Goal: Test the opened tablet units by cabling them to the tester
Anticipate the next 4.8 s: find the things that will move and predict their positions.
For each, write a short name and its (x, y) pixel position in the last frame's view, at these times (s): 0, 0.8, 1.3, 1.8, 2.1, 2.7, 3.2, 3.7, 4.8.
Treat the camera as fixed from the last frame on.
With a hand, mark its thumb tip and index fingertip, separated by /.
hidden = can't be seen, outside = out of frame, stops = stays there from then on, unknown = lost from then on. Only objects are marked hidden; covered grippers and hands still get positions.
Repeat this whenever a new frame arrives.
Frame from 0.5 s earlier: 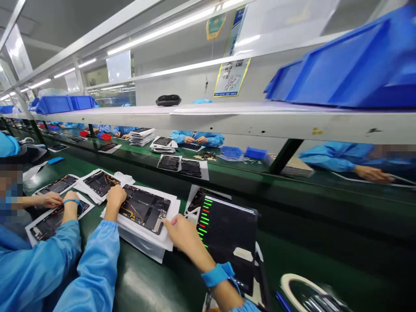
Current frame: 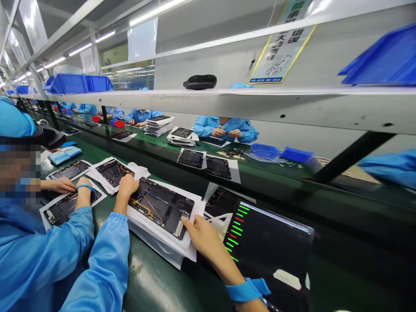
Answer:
opened tablet on white foam sheet: (159, 208) (167, 197) outside outside outside outside stops
left hand: (137, 182)/(135, 184) (136, 168)/(135, 168) (226, 285)/(222, 278) (253, 303)/(242, 302) outside outside outside outside outside
right hand: (183, 218)/(192, 229) (190, 215)/(193, 218) unknown

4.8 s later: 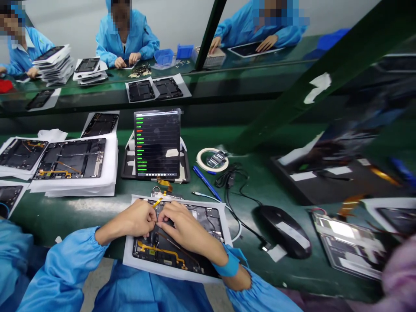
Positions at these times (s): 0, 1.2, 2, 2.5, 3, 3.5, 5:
white USB cable: (203, 195) (203, 195) (203, 193) (203, 191) (223, 201) (241, 236) hidden
left hand: (149, 226)/(153, 231) (150, 228)/(152, 233) (157, 228)/(153, 228) (166, 209)/(163, 212) (195, 200)/(194, 205) (196, 195)/(194, 200) (196, 207)/(198, 211)
right hand: (160, 223)/(161, 225) (159, 224)/(159, 227) (146, 175)/(144, 164) (211, 188)/(209, 191) (214, 197)/(210, 198) (236, 232)/(227, 233) unknown

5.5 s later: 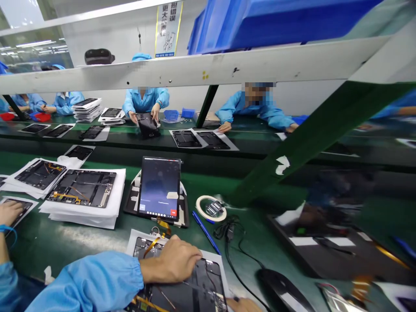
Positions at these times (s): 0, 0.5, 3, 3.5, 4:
white USB cable: hidden (240, 277) (202, 245) stops
left hand: (197, 258)/(199, 265) (197, 253)/(200, 259) (166, 219)/(162, 199) (174, 210)/(168, 190) (199, 253)/(199, 251)

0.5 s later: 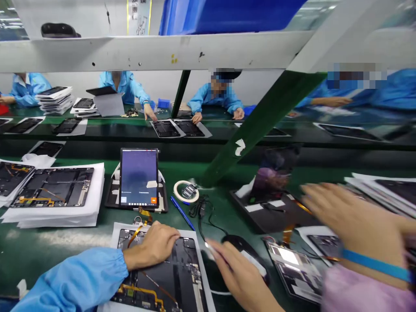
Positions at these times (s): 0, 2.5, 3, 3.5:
white USB cable: (210, 249) (179, 228) stops
left hand: (175, 236)/(178, 241) (146, 211)/(141, 191) (152, 201)/(146, 182) (176, 236)/(177, 234)

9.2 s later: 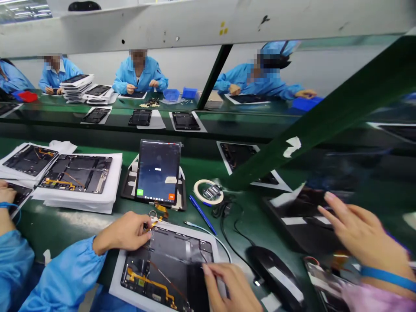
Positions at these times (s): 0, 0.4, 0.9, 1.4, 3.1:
blue pen: (203, 215) (203, 215) (203, 215) (200, 200) (201, 205)
left hand: (150, 235)/(151, 231) (143, 259)/(147, 255) (145, 248)/(145, 249) (182, 250)/(181, 247) (186, 266)/(187, 247)

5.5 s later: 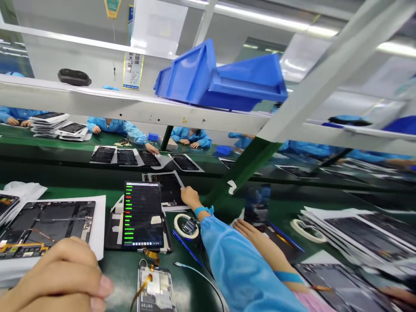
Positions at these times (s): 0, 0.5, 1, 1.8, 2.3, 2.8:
opened tablet on white foam sheet: (166, 189) (166, 197) (166, 197) (166, 197) (166, 197) hidden
opened tablet on white foam sheet: (47, 227) (47, 227) (47, 227) (55, 237) (50, 227) (110, 227)
right hand: (180, 187)/(183, 189) (189, 191)/(191, 198) (153, 218)/(160, 227) (92, 232)/(103, 237) (89, 232)/(98, 232) (148, 238)/(144, 224)

